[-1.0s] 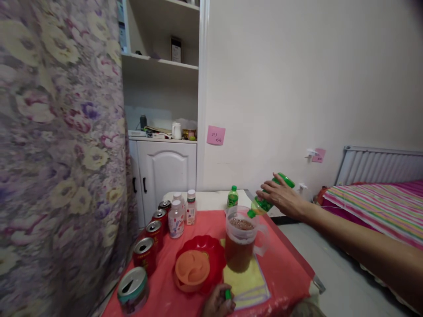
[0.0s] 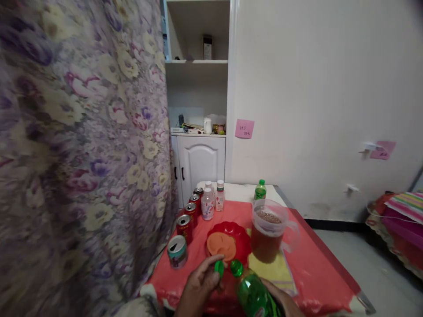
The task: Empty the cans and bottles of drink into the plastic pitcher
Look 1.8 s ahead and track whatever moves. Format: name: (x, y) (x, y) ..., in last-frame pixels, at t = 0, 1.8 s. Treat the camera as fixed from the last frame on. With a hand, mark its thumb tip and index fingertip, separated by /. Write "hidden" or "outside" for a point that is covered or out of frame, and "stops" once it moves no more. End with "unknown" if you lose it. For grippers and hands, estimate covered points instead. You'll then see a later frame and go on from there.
green plastic drink bottle: (254, 295) (250, 309)
green bottle cap: (219, 268) (231, 280)
left hand: (220, 274)/(224, 260) (233, 289)/(239, 271)
right hand: outside/(250, 278) (254, 316)/(240, 292)

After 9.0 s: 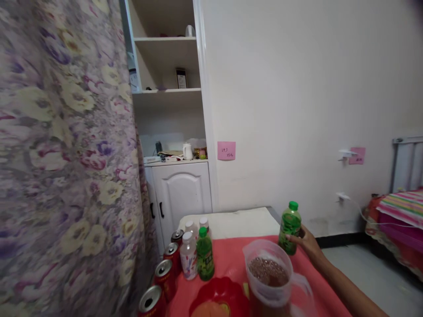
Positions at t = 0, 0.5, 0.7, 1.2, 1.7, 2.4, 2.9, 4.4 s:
green plastic drink bottle: (290, 230) outside outside outside outside outside outside outside
green bottle cap: (293, 205) (344, 269) (318, 304) outside outside outside outside outside
right hand: (288, 234)/(289, 225) outside/(331, 302) outside outside outside outside outside outside

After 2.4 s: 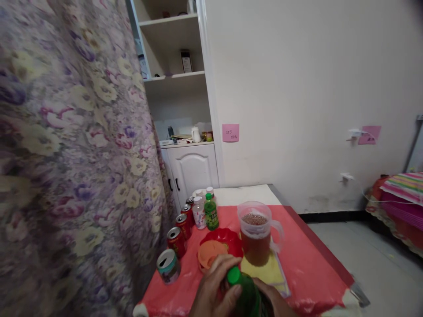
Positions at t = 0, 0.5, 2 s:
green bottle cap: (234, 276) (233, 277) (191, 272)
left hand: (240, 286)/(241, 263) (238, 288)/(242, 270) (193, 272)/(192, 266)
right hand: outside/(234, 287) (246, 310)/(233, 290) outside/(241, 278)

